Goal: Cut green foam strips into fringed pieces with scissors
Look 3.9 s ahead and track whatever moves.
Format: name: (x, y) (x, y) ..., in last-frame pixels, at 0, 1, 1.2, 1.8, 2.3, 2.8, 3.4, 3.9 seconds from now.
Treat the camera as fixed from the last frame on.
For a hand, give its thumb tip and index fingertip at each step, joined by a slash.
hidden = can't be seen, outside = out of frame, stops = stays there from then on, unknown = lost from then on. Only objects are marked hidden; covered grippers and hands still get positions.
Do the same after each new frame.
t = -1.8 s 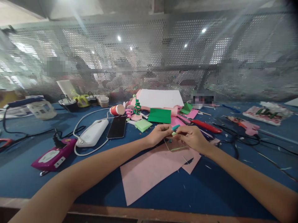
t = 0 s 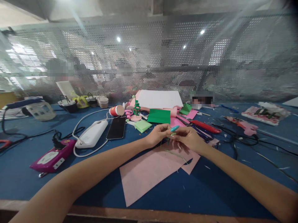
light green strip: (171, 136) (171, 136) (172, 133) (173, 130) (172, 130) (172, 129) (172, 134) (171, 135)
slim teal craft tool: (175, 129) (175, 129) (173, 127) (171, 124) (171, 123) (170, 123) (175, 129) (175, 128)
left hand: (176, 131)/(170, 134) (175, 129)/(170, 135) (174, 128)/(169, 135) (173, 126)/(171, 134) (172, 125)/(170, 133) (172, 124)/(171, 133) (176, 132)/(170, 136) (176, 130)/(171, 134)
right hand: (171, 139)/(171, 138) (169, 138)/(167, 137) (169, 133)/(171, 137) (172, 130)/(173, 134) (173, 130)/(173, 132) (174, 129)/(173, 132) (170, 133)/(172, 138) (169, 134)/(170, 137)

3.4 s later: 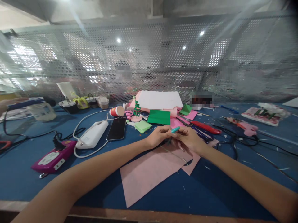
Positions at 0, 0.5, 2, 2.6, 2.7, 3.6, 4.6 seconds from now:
slim teal craft tool: (175, 130) (175, 128) (172, 126) stops
left hand: (177, 133)/(171, 136) (176, 131)/(171, 134) (173, 127)/(167, 134) (171, 126)/(167, 133) (171, 126)/(168, 133) (171, 130)/(172, 135) (172, 126)/(171, 133)
right hand: (171, 134)/(173, 139) (169, 135)/(170, 138) (172, 136)/(175, 137) (173, 130)/(174, 135) (173, 130)/(173, 135) (170, 133)/(173, 140) (175, 127)/(176, 135)

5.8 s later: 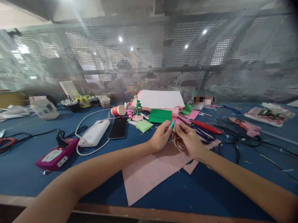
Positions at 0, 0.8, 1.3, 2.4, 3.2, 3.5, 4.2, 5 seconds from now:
right hand: (175, 126)/(174, 132) (174, 129)/(173, 135) (175, 126)/(173, 132) (172, 132)/(173, 146) (174, 127)/(174, 137) (173, 129)/(175, 137) (177, 125)/(176, 132) (178, 123)/(179, 131)

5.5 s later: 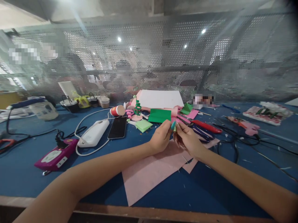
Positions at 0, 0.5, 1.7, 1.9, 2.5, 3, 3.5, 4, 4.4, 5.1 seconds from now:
light green strip: (175, 129) (175, 131) (176, 127) (177, 127) (177, 128) (175, 128) (176, 128) (174, 127) (174, 127) (160, 119)
slim teal craft tool: (173, 126) (174, 127) (173, 125) (174, 126) (174, 126) (173, 125) (174, 126) (171, 124) (170, 124) (157, 116)
left hand: (173, 127)/(172, 133) (174, 128)/(174, 132) (172, 127)/(169, 133) (174, 128)/(171, 134) (174, 128)/(171, 134) (174, 127)/(173, 135) (174, 127)/(170, 134) (172, 125)/(169, 132) (171, 125)/(167, 131) (158, 119)/(157, 124)
right hand: (175, 125)/(175, 132) (174, 127)/(175, 134) (179, 123)/(179, 133) (180, 124)/(179, 133) (181, 123)/(180, 133) (178, 125)/(178, 134) (178, 124)/(177, 133) (176, 124)/(176, 131) (176, 124)/(176, 130) (162, 117)/(163, 122)

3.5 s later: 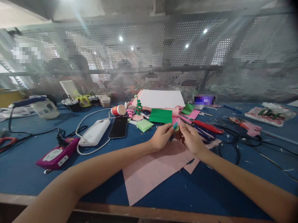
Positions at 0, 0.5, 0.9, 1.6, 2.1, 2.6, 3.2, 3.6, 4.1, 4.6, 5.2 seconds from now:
light green strip: (177, 128) (175, 127) (175, 127) (161, 118) (162, 120) (162, 120) (163, 121) (163, 120) (161, 120) (161, 119) (160, 117)
slim teal craft tool: (175, 126) (172, 124) (171, 123) (158, 115) (161, 116) (161, 118) (159, 116) (160, 116) (161, 114) (160, 113) (162, 115)
left hand: (175, 127)/(171, 134) (174, 125)/(170, 132) (173, 124)/(168, 131) (159, 118)/(158, 123) (160, 118)/(158, 123) (160, 119)/(160, 123) (159, 118)/(157, 123) (159, 118)/(158, 123) (160, 116)/(159, 120) (161, 114)/(158, 116) (163, 117)/(161, 121)
right hand: (179, 123)/(178, 133) (177, 124)/(177, 131) (177, 124)/(177, 130) (163, 117)/(164, 122) (161, 118)/(163, 122) (163, 118)/(163, 125) (164, 118)/(164, 126) (165, 118)/(164, 124) (162, 120)/(165, 129) (163, 120)/(166, 129) (165, 119)/(166, 129)

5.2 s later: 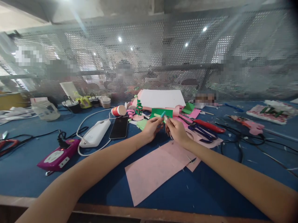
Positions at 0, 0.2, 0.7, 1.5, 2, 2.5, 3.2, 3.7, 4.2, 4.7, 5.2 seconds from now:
light green strip: (160, 117) (161, 118) (165, 120) (163, 122) (165, 122) (162, 117) (161, 117) (161, 118) (161, 118) (163, 119) (166, 119)
slim teal craft tool: (163, 115) (164, 115) (167, 118) (165, 119) (166, 119) (166, 119) (164, 118) (165, 118) (164, 117) (165, 118) (167, 120)
left hand: (164, 117)/(161, 121) (164, 118)/(160, 121) (166, 121)/(162, 121) (165, 120)/(161, 119) (165, 121)/(163, 119) (166, 121)/(164, 119) (165, 120)/(163, 119) (165, 120)/(162, 120) (165, 119)/(162, 119) (164, 119)/(162, 120) (167, 123)/(166, 122)
right hand: (166, 119)/(167, 128) (165, 120)/(167, 129) (166, 121)/(170, 127) (165, 124)/(169, 127) (162, 125)/(162, 126) (164, 122)/(161, 126) (165, 122)/(161, 125) (164, 122)/(164, 127) (163, 122)/(162, 127) (163, 124)/(161, 127) (165, 122)/(164, 124)

